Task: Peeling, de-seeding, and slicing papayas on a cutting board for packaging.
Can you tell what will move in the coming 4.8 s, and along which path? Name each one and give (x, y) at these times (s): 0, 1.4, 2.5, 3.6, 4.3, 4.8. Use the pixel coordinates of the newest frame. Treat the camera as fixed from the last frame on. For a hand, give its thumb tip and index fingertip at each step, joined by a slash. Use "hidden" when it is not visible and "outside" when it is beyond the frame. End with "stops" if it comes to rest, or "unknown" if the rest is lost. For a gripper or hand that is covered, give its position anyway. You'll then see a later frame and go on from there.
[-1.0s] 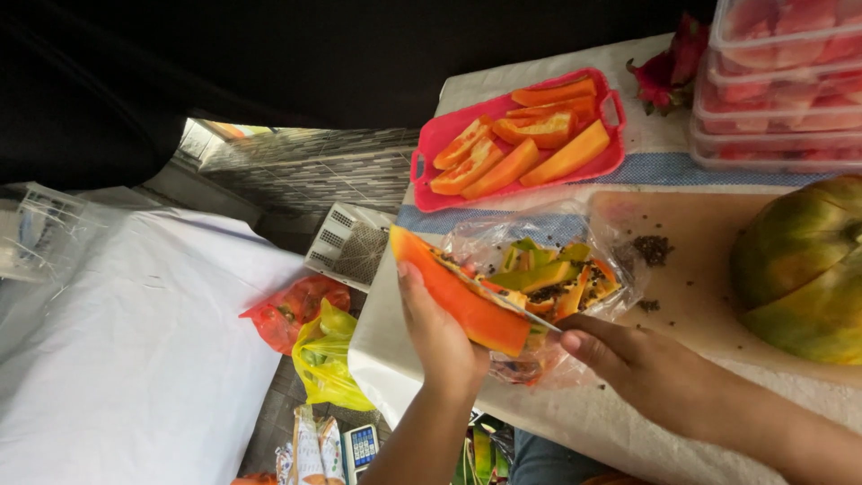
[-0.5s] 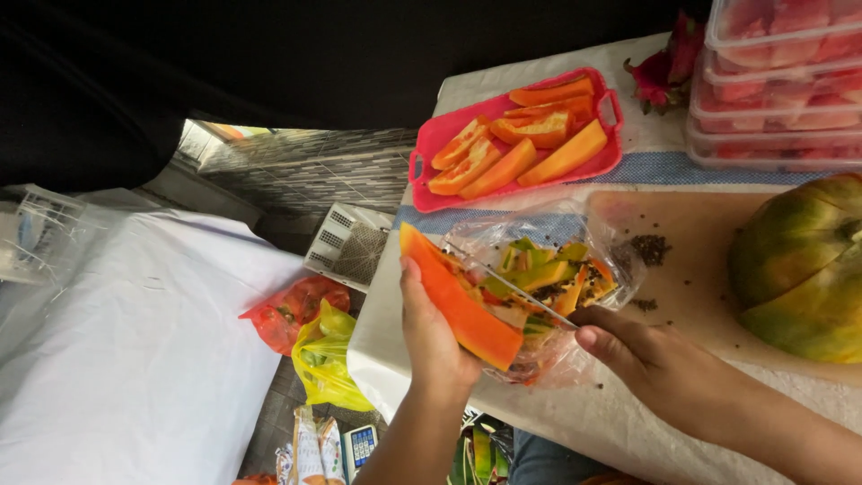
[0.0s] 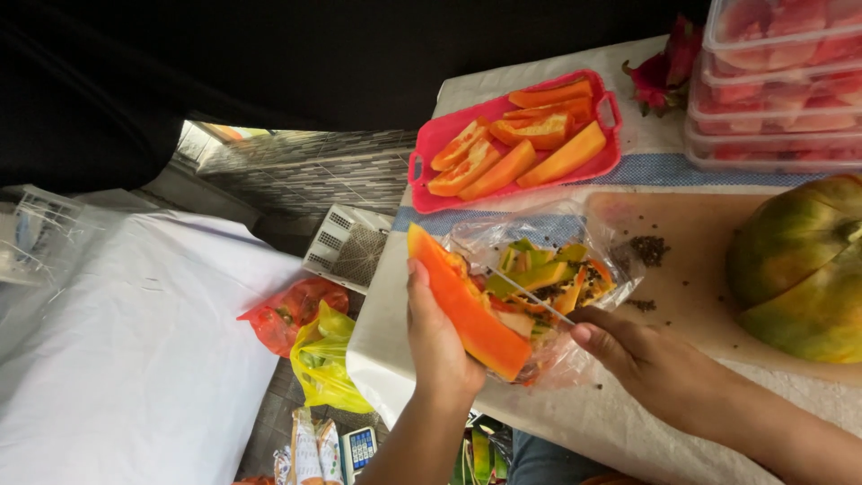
orange papaya wedge: (466, 307) (463, 303) (477, 314) (425, 271) (423, 273) (437, 292)
kitchen knife with black handle: (547, 306) (547, 318) (551, 304) (610, 371) (605, 374) (587, 300)
left hand: (410, 265)/(444, 249) (418, 252)/(448, 242) (429, 259)/(477, 250) (365, 227)/(393, 202) (361, 227)/(391, 201) (402, 238)/(429, 223)
right hand: (576, 329)/(564, 317) (587, 338)/(573, 334) (575, 336)/(581, 309) (620, 341)/(588, 400) (617, 347)/(591, 410) (621, 322)/(602, 327)

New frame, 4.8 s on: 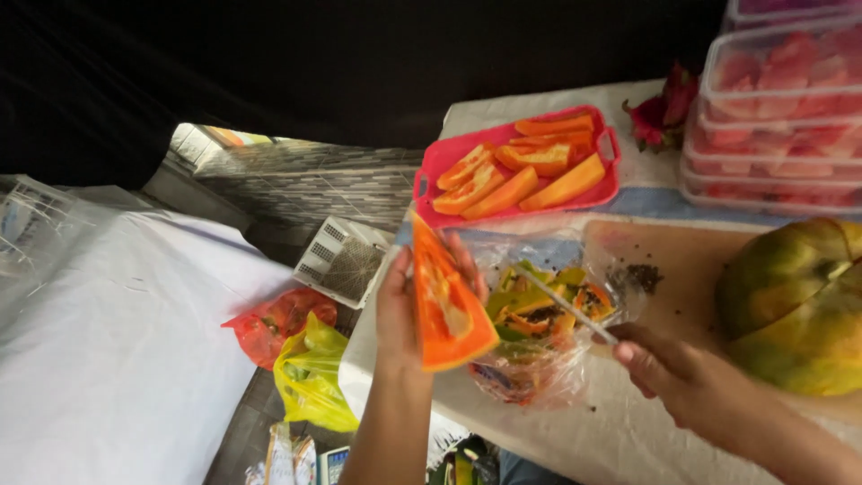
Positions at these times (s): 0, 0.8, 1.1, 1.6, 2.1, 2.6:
orange papaya wedge: (447, 304) (544, 445) (554, 430) (509, 256) (478, 284) (471, 285)
kitchen knife with black handle: (589, 322) (592, 360) (611, 345) (584, 272) (497, 365) (481, 345)
left hand: (415, 250)/(443, 237) (558, 374)/(588, 348) (560, 365)/(618, 367) (466, 262)/(462, 238) (451, 240)/(446, 254) (470, 253)/(450, 258)
right hand: (621, 344)/(602, 350) (636, 405)/(607, 338) (645, 378)/(637, 378) (624, 354)/(603, 287) (526, 407)/(524, 311) (518, 389)/(520, 312)

